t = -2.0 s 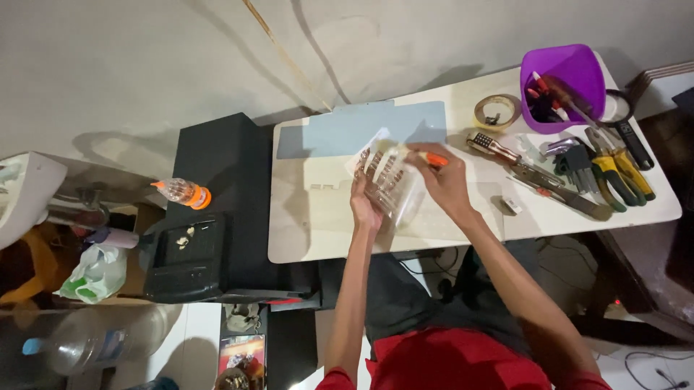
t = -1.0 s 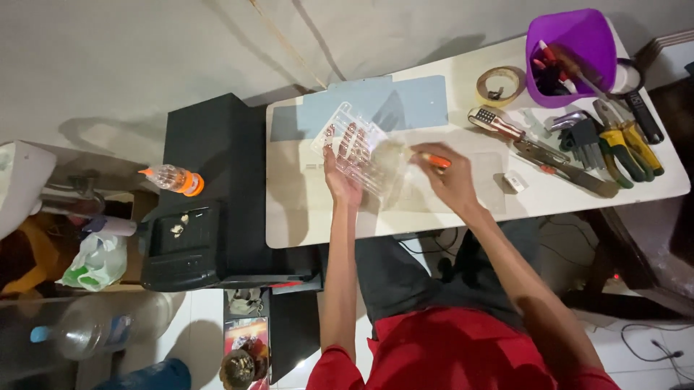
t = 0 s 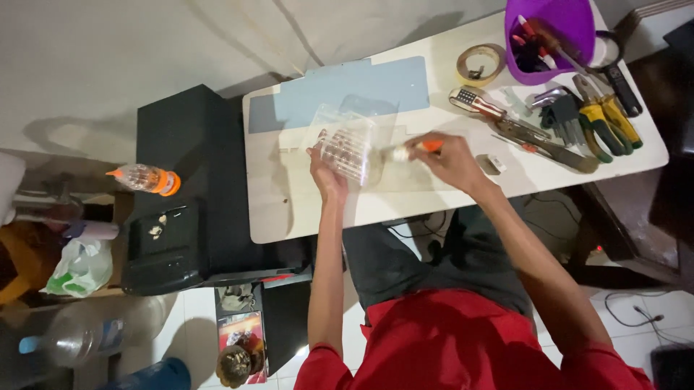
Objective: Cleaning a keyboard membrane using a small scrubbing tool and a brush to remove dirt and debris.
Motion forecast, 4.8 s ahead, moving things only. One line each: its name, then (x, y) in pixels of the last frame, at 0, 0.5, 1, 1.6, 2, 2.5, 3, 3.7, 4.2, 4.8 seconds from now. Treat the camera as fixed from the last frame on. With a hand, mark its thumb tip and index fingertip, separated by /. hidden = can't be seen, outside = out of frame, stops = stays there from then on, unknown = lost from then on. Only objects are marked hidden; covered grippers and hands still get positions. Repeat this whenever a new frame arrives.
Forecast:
orange-handled paintbrush: (413, 151) (440, 140) (450, 135) (489, 104) (519, 108) stops
transparent layered keyboard membrane: (360, 152) (363, 157) (365, 156) (367, 165) (371, 166) (366, 168) (373, 165) (395, 171) (370, 171) (367, 170)
left hand: (307, 145)/(321, 132) (317, 155)/(327, 145) (319, 157)/(326, 146) (313, 160)/(323, 154) (312, 159)/(322, 152) (306, 165)/(293, 155) (309, 162)/(320, 149) (413, 181)/(394, 157) (349, 178)/(315, 160) (340, 178)/(303, 165)
right hand: (413, 151)/(407, 146) (436, 144)/(432, 139) (445, 134)/(451, 144) (495, 109)/(489, 97) (477, 159)/(481, 150) (465, 166)/(466, 151) (468, 164)/(468, 145) (490, 155)/(486, 142) (448, 175)/(457, 149) (449, 174)/(459, 149)

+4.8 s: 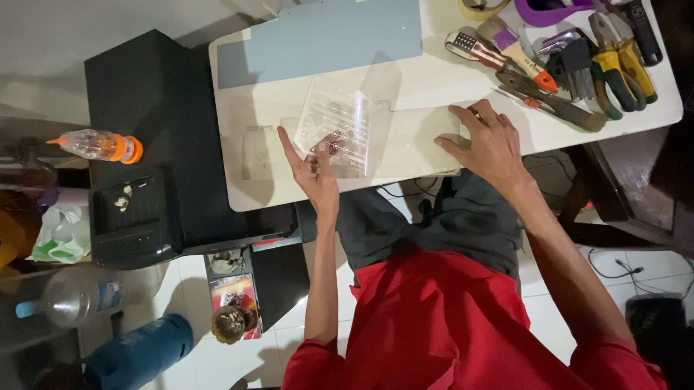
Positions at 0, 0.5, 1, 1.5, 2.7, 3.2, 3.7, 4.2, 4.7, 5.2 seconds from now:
orange-handled paintbrush: (525, 63) (525, 63) (525, 63) (525, 63) (525, 63) (525, 63) (525, 63) (525, 63) (510, 49) (356, 127)
transparent layered keyboard membrane: (349, 135) (359, 134) (370, 133) (370, 129) (384, 126) (385, 131) (357, 114) (354, 119) (344, 115) (346, 114)
left hand: (320, 144)/(277, 130) (345, 142)/(300, 117) (352, 137)/(336, 114) (372, 131)/(383, 118) (413, 129)/(408, 125) (370, 115)/(375, 118) (296, 113)/(301, 112) (293, 123)/(303, 144) (301, 119)/(302, 104) (301, 111)/(306, 94)
right hand: (441, 138)/(453, 108) (426, 137)/(421, 125) (442, 175)/(440, 168) (440, 128)/(432, 133) (427, 107)/(433, 136) (457, 143)/(455, 158) (490, 117)/(479, 107) (521, 71)/(541, 63) (513, 54)/(521, 44) (376, 138)/(362, 124)

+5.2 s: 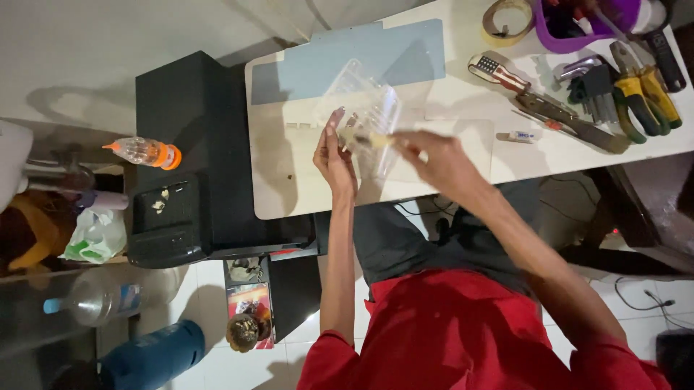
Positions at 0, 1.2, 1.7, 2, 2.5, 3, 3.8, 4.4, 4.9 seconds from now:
orange-handled paintbrush: (382, 141) (422, 130) (410, 120) (426, 100) (412, 122) (436, 105) (469, 133) (493, 133) (496, 84)
transparent layered keyboard membrane: (371, 130) (349, 139) (353, 131) (355, 135) (356, 135) (355, 139) (366, 140) stops
left hand: (329, 126)/(334, 110) (300, 144)/(299, 128) (356, 135)/(303, 127) (346, 137)/(304, 127) (349, 138)/(302, 130) (345, 149)/(301, 139) stops
right hand: (399, 152)/(387, 138) (434, 134)/(430, 124) (416, 122)/(413, 117) (424, 97)/(423, 99) (418, 124)/(412, 123) (437, 109)/(434, 104) (472, 128)/(468, 127) (491, 124)/(500, 129) (492, 85)/(499, 76)

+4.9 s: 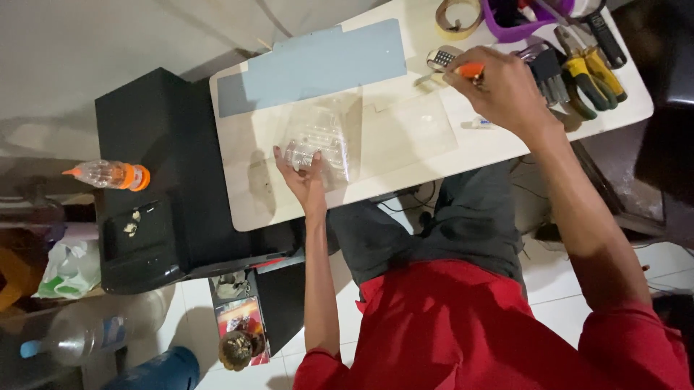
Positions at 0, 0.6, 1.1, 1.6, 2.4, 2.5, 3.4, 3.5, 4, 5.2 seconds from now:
orange-handled paintbrush: (450, 75) (451, 157) (443, 190) (382, 141) (426, 160) (429, 162) (419, 149) (416, 149) (396, 160) (412, 170)
transparent layered keyboard membrane: (340, 141) (330, 129) (359, 174) (334, 190) (339, 161) (347, 157) (362, 163) (360, 166) (359, 167) (373, 165)
left hand: (318, 153)/(274, 146) (321, 148)/(266, 120) (325, 163)/(307, 136) (336, 251)/(347, 229) (317, 184)/(315, 203) (326, 176)/(321, 198) (333, 204)/(316, 211) (340, 215)/(323, 219) (361, 195)/(341, 168) (398, 153)/(381, 154)
right hand: (449, 76)/(454, 67) (413, 162)/(403, 141) (412, 199)/(407, 186) (361, 155)/(371, 151) (393, 134)/(382, 130) (399, 150)/(390, 136) (386, 142)/(386, 135) (394, 138)/(388, 130) (381, 160)/(369, 132) (400, 157)/(398, 131)

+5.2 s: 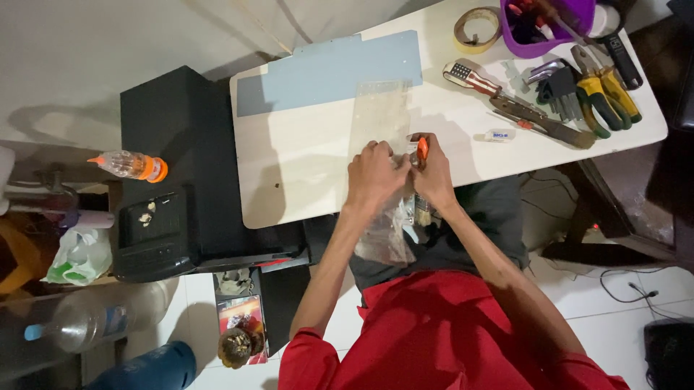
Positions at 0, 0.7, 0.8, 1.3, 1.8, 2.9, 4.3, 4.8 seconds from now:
orange-handled paintbrush: (422, 179) (417, 182) (415, 182) (436, 155) (443, 110) (424, 124) (429, 115) (449, 99)
transparent layered keyboard membrane: (384, 171) (371, 175) (363, 178) (365, 172) (365, 167) stops
left hand: (409, 161)/(392, 161) (358, 156)/(363, 156) (354, 155)/(355, 159) (347, 163)/(354, 169) (344, 164)/(348, 174) (342, 167)/(346, 174) stops
right hand: (411, 165)/(410, 140) (399, 181)/(400, 172) (401, 186)/(399, 173) (430, 130)/(424, 147) (432, 115)/(428, 109) (421, 131)/(418, 123) (422, 112)/(420, 115) (439, 96)/(443, 97)

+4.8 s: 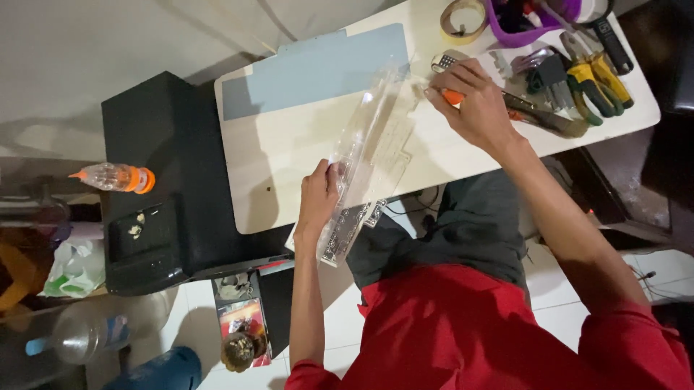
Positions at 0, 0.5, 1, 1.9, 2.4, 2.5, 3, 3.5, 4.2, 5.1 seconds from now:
orange-handled paintbrush: (439, 93) (440, 182) (419, 195) (418, 196) (431, 139) (417, 144) (408, 136) (413, 106) (413, 125) (415, 106)
transparent layered keyboard membrane: (358, 165) (356, 169) (354, 171) (350, 180) stops
left hand: (332, 168)/(336, 179) (337, 161)/(341, 170) (343, 183)/(346, 162) (387, 135)/(385, 147) (354, 150)/(365, 168) (348, 153)/(362, 169) (350, 155)/(359, 175) (353, 157)/(358, 177) (352, 158)/(360, 173) (360, 156)/(358, 186)
right hand: (429, 91)/(433, 91) (394, 191)/(387, 165) (380, 193)/(381, 182) (386, 196)/(388, 202) (422, 130)/(422, 136) (404, 136)/(411, 148) (403, 144)/(401, 142) (415, 114)/(413, 110) (409, 133)/(408, 129) (410, 106)/(410, 101)

